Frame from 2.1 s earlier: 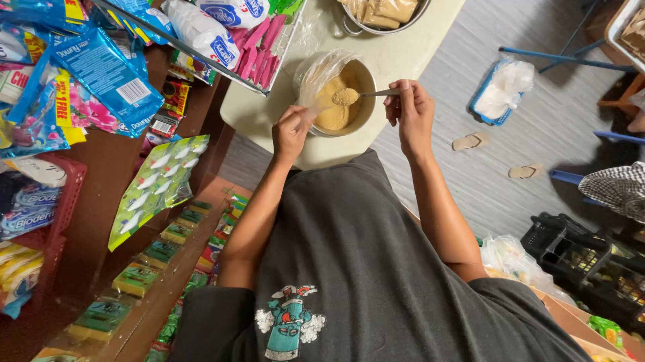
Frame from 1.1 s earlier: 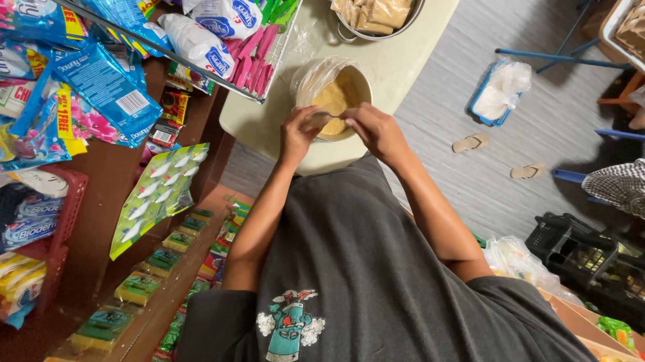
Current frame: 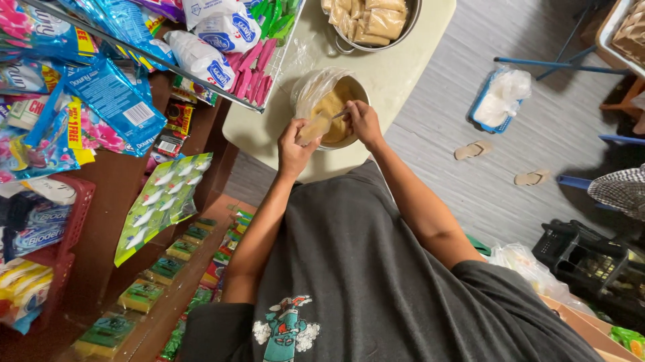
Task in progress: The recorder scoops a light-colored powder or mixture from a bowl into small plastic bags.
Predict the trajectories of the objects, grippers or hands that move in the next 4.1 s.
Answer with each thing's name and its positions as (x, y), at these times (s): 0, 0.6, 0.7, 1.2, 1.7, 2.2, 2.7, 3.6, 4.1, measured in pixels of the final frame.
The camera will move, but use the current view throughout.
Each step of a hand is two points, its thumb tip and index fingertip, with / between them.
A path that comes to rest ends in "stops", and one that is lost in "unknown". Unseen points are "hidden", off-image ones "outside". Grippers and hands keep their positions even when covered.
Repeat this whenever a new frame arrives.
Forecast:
metal spoon: (341, 115) (366, 102) (361, 104) (339, 116) (349, 116) (342, 121) (361, 106) (362, 108) (335, 119)
right hand: (350, 102)/(344, 111) (400, 78)/(387, 91) (393, 79)/(381, 94) (358, 109)/(355, 108) (351, 113)/(354, 115) (355, 109)/(347, 116) (395, 87)/(381, 98) (388, 93)/(378, 101) (337, 107)/(333, 112)

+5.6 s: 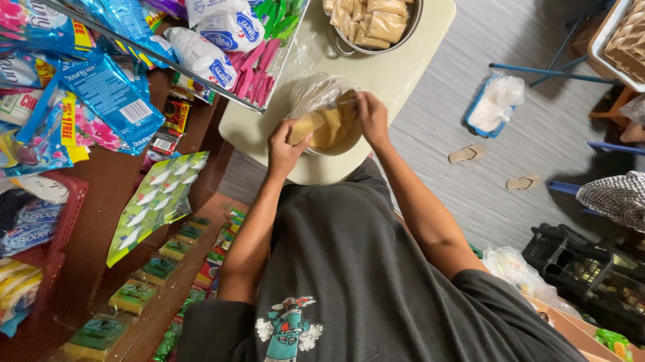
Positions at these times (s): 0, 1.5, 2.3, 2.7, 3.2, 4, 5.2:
metal spoon: (346, 103) (328, 124) (343, 119) (340, 116) (361, 108) (353, 103) (359, 109)
left hand: (310, 134)/(299, 122) (316, 134)/(303, 122) (314, 136)/(302, 122) (316, 135)/(305, 121) (318, 136)/(310, 122) (315, 132)/(305, 118) (320, 135)/(313, 119)
right hand: (359, 93)/(353, 97) (343, 123)/(340, 119) (348, 107)/(349, 114) (351, 105)/(345, 114) (394, 87)/(381, 99) (378, 89)/(369, 96) (389, 89)/(377, 101)

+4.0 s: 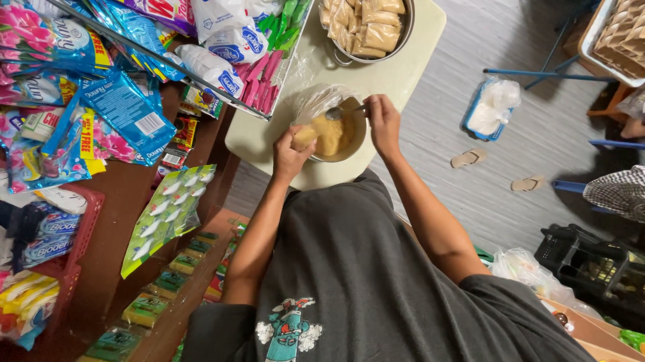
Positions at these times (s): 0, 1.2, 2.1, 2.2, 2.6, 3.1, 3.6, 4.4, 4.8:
metal spoon: (350, 111) (355, 116) (350, 131) (348, 135) hidden hidden hidden hidden hidden
small clear plastic bag: (306, 135) (313, 138) (305, 135) (306, 134) (305, 135) (323, 134) (326, 135) (330, 140) (334, 144)
left hand: (314, 140)/(304, 127) (320, 143)/(312, 128) (313, 139)/(303, 126) (311, 140)/(301, 128) (316, 135)/(306, 124) (334, 137)/(318, 122) (327, 135)/(322, 130) (336, 138)/(324, 117) (320, 141)/(330, 128)
right hand: (374, 97)/(365, 104) (383, 95)/(372, 107) (353, 122)/(356, 125) (349, 130)/(354, 132) (347, 130)/(347, 117) (336, 143)/(335, 135) (347, 135)/(346, 130) (337, 140)/(331, 134) (345, 135)/(338, 133)

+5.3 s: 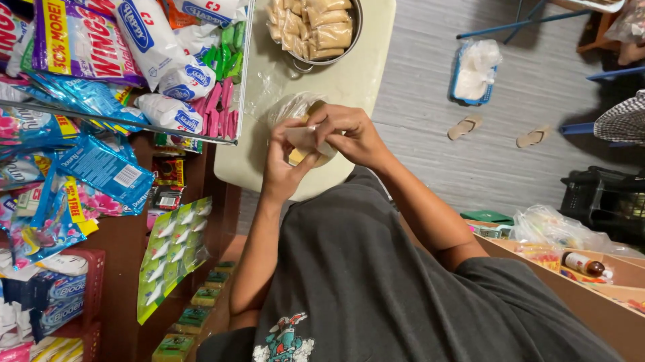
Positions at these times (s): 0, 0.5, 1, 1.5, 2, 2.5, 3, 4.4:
small clear plastic bag: (307, 140) (310, 129) (313, 130) (295, 148) (318, 147) (312, 147) (316, 141) (354, 59)
left hand: (317, 154)/(299, 122) (318, 147)/(309, 123) (323, 150)/(309, 118) (292, 146)/(300, 125) (316, 163)/(312, 134) (294, 156)/(304, 139) (283, 155)/(289, 134) (354, 40)/(347, 32)
right hand: (319, 137)/(320, 142) (317, 147)/(312, 117) (324, 144)/(316, 134) (315, 150)/(301, 137) (327, 149)/(316, 136) (319, 150)/(314, 137) (318, 139)/(316, 132) (375, 45)/(366, 39)

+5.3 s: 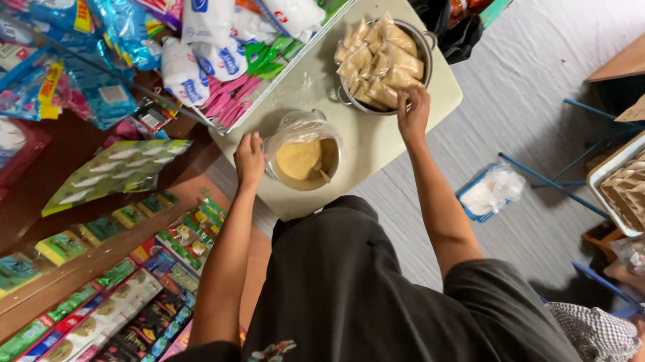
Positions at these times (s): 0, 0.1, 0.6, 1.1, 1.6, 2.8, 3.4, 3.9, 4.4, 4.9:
small clear plastic bag: (385, 96) (400, 96) stops
small clear plastic bag: hidden hidden hidden hidden hidden (284, 213) (289, 213) (289, 226) (286, 216) (283, 217)
left hand: (258, 134)/(260, 140) (260, 122)/(257, 119) (293, 105)/(286, 90) (285, 113)/(282, 99) (282, 103)/(278, 102) (289, 217)/(286, 216) (300, 223)/(288, 209) (279, 226)/(288, 224) (267, 213)/(276, 209) (296, 216)/(286, 208)
right hand: (401, 94)/(403, 91) (380, 121)/(377, 127) (360, 169)/(358, 166) (350, 165)/(346, 165) (350, 172)/(345, 171) (299, 223)/(299, 202) (301, 217)/(303, 212) (301, 245)/(299, 232) (299, 219)/(301, 214) (287, 228)/(285, 215)

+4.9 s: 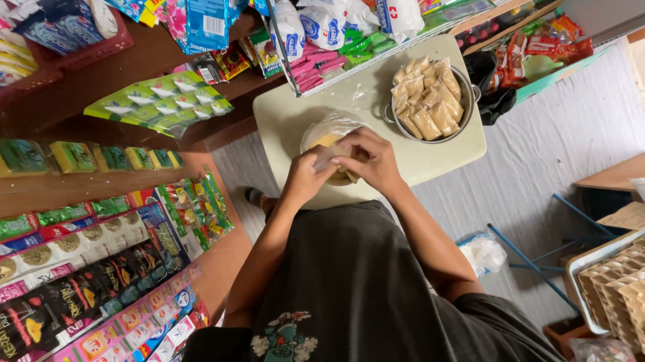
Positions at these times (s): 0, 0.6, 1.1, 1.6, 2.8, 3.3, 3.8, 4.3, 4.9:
metal spoon: (350, 177) (351, 174) (352, 171) (361, 142) (368, 140) (345, 152) (351, 144) (358, 142) (341, 150)
small clear plastic bag: (331, 156) (327, 163) (305, 161) (299, 163) (318, 161) (323, 160) (319, 160) stops
left hand: (338, 162)/(330, 154) (331, 169)/(326, 159) (313, 163)/(306, 154) (307, 165)/(302, 157) (316, 164)/(311, 156) (327, 165)/(319, 155) (325, 164)/(318, 157) (319, 166)/(312, 158) (318, 167)/(314, 159)
right hand: (337, 160)/(340, 148) (343, 169)/(345, 158) (347, 177)/(355, 170) (354, 138)/(356, 138) (389, 132)/(385, 136) (359, 150)/(358, 148) (375, 146)/(373, 144) (359, 135)/(358, 136) (346, 144)/(343, 147)

